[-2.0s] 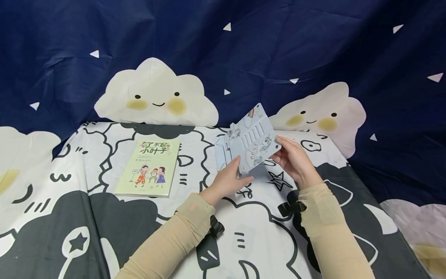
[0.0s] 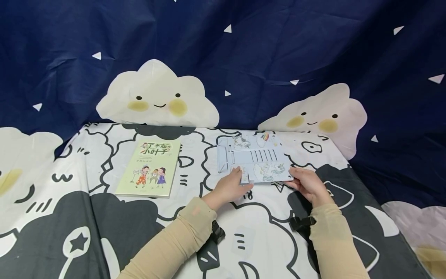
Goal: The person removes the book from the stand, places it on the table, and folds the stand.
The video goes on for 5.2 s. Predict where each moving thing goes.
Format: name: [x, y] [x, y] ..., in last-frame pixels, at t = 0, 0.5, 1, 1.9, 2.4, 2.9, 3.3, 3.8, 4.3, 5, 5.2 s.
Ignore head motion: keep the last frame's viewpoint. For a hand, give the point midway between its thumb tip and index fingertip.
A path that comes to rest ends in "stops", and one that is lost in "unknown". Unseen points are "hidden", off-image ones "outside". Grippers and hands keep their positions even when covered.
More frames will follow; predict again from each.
right hand: [293, 169] [292, 174] [291, 178] stops

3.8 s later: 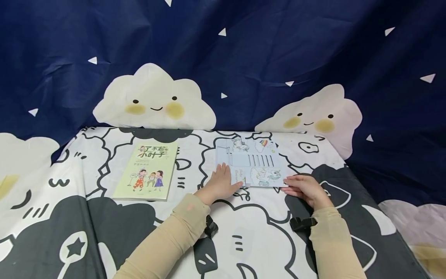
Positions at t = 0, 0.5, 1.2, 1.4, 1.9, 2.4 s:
left hand: [239, 174] [240, 175] [244, 177] stops

